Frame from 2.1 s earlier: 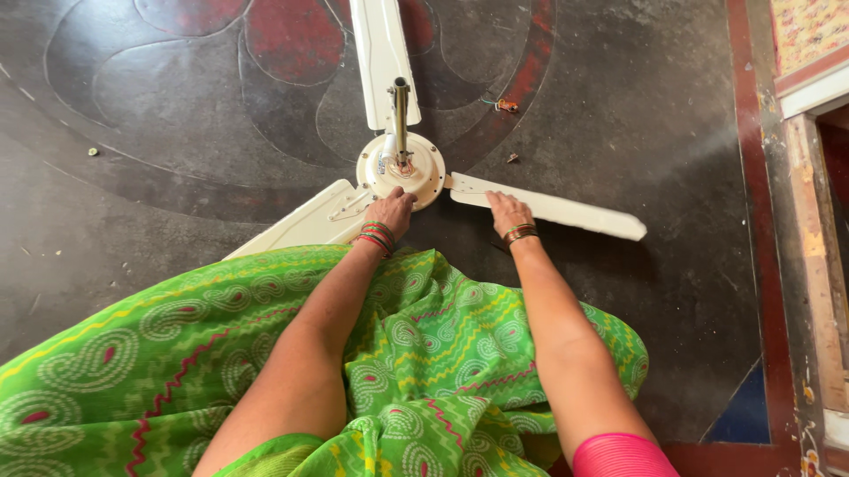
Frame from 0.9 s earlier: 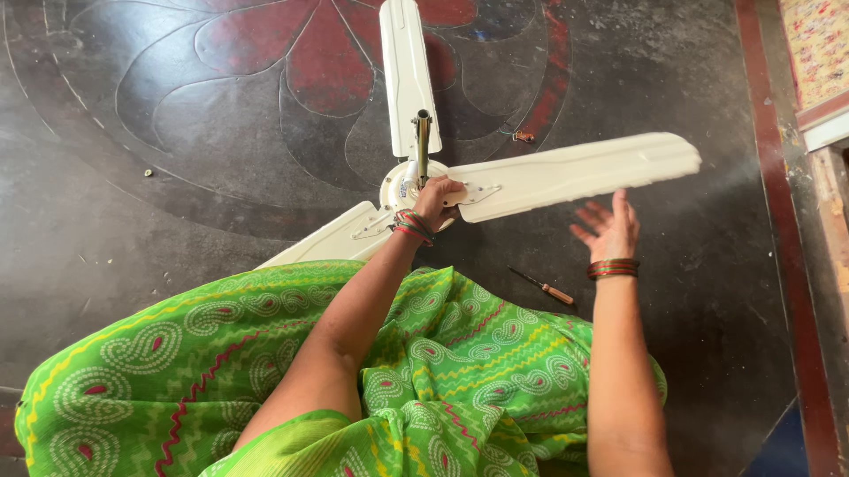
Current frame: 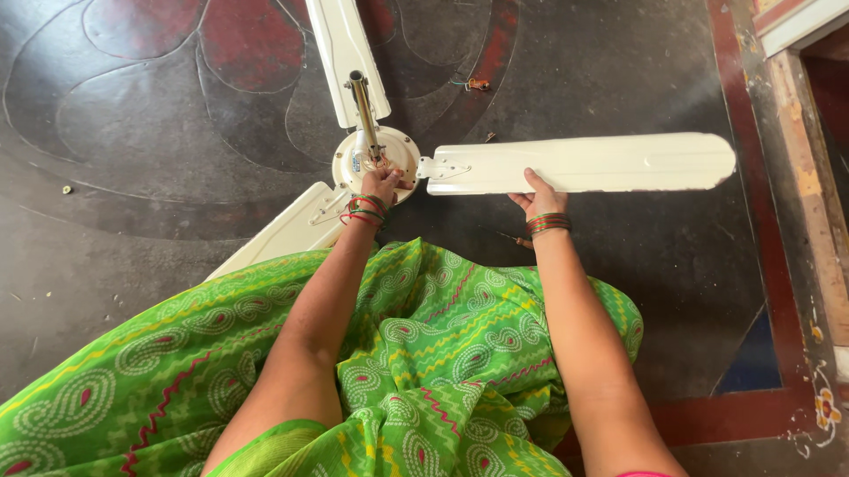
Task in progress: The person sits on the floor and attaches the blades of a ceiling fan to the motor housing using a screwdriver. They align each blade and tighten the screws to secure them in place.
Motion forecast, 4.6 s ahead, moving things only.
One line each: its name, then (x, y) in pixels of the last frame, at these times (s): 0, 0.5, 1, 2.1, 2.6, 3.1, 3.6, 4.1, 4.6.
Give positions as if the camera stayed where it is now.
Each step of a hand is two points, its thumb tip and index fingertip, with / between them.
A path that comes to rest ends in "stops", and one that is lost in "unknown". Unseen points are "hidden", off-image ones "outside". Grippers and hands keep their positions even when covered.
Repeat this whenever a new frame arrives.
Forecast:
white ceiling fan blade: (578, 164) (576, 162) (574, 158) (561, 168) (562, 171) (556, 172) (557, 172) (558, 172) (545, 174)
left hand: (397, 170)/(401, 174) (400, 182)/(400, 180) (398, 183)/(400, 179) (394, 178)/(396, 173) (399, 178)/(398, 177) (397, 179)/(397, 176) (398, 179)/(398, 177) (393, 179)/(394, 173) (429, 142)/(430, 138)
right hand: (528, 170)/(531, 166) (522, 172)/(532, 167) (519, 171)/(526, 172) (520, 175)/(528, 175) (522, 176)/(530, 177) (521, 177)/(531, 176) (520, 177)/(530, 177) (522, 177)/(529, 181) (513, 177)/(519, 180)

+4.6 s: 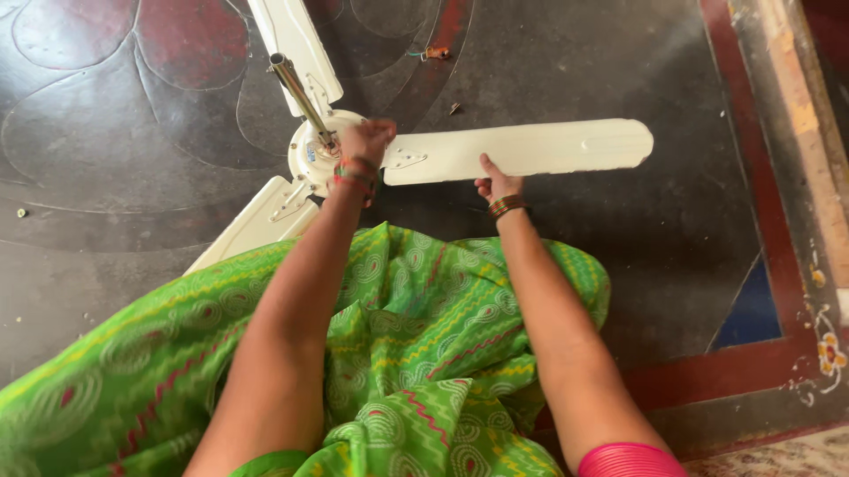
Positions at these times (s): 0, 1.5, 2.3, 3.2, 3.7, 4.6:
left hand: (392, 130)/(393, 126) (360, 158)/(357, 154) (367, 145)/(367, 141) (372, 140)/(378, 140) stops

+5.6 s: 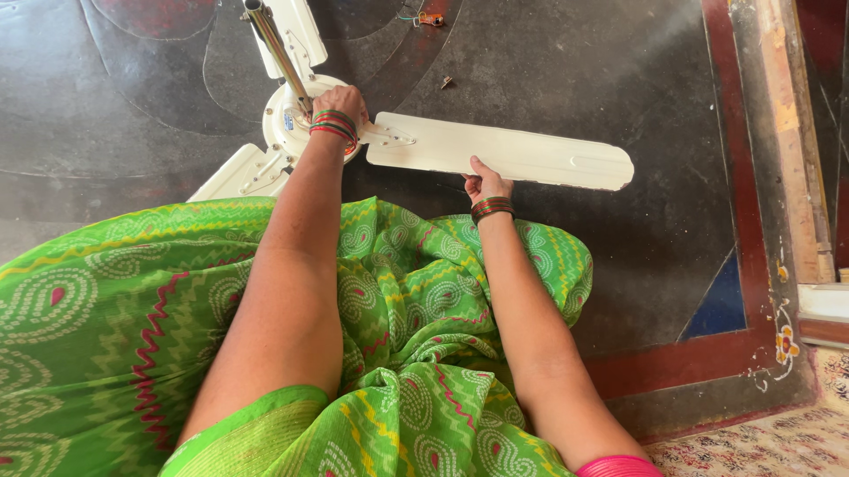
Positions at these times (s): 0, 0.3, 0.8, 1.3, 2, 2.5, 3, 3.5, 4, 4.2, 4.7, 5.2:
left hand: (357, 118)/(362, 118) (358, 112)/(362, 117) (358, 105)/(355, 106) (364, 106)/(360, 109) (364, 125)/(357, 120) (355, 111)/(350, 111) (360, 112)/(354, 110) (351, 109)/(351, 103) (356, 117)/(362, 115) (362, 110)/(351, 104) (353, 102)/(353, 104) (360, 112)/(361, 106)

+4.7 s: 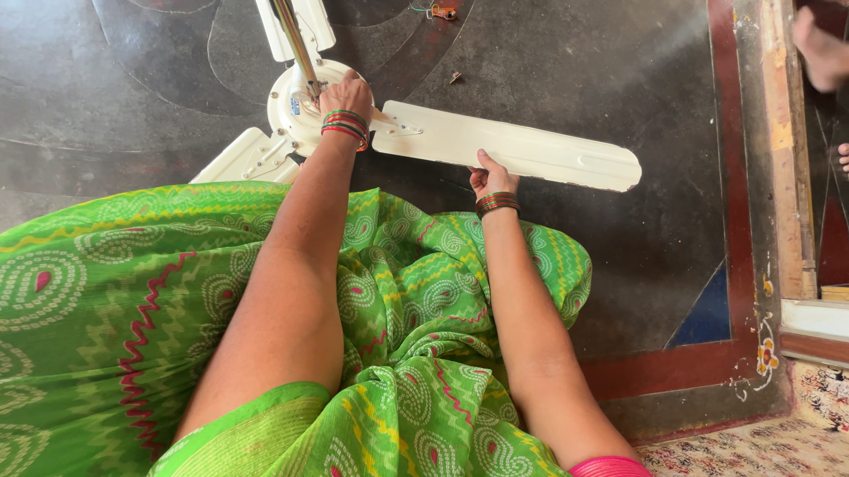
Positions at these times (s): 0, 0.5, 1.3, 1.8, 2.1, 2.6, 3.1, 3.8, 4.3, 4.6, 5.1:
left hand: (360, 91)/(360, 93) (366, 102)/(368, 96) (361, 107)/(375, 93) (368, 107)/(373, 108) (365, 104)/(373, 93) (365, 110)/(372, 109) (363, 106)/(360, 101) (365, 90)/(359, 95) (368, 111)/(354, 98) (368, 103)/(366, 101) (363, 103)/(368, 104)

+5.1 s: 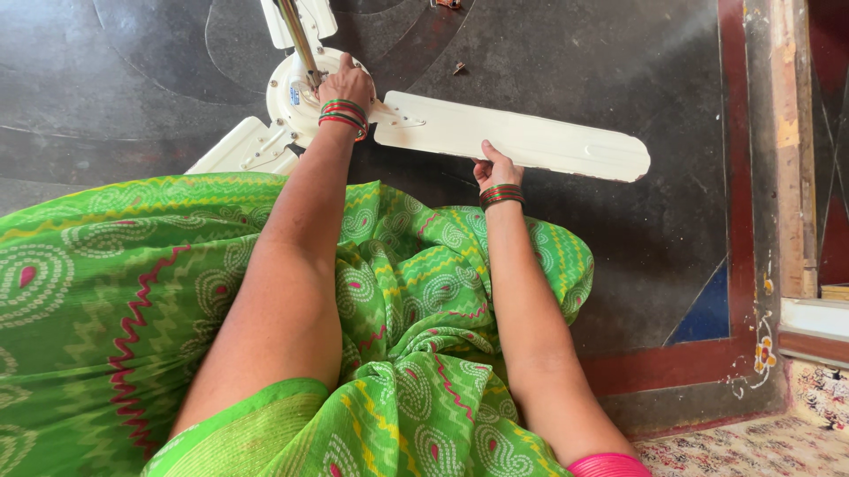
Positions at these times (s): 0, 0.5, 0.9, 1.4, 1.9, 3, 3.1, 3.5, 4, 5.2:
left hand: (366, 94)/(370, 95) (356, 83)/(363, 80) (372, 82)/(368, 88) (363, 94)/(370, 94) (367, 107)/(357, 100) (367, 102)/(366, 106) (368, 104)/(365, 108) (361, 106)/(366, 106) (372, 117)/(358, 105) (365, 111)/(366, 109)

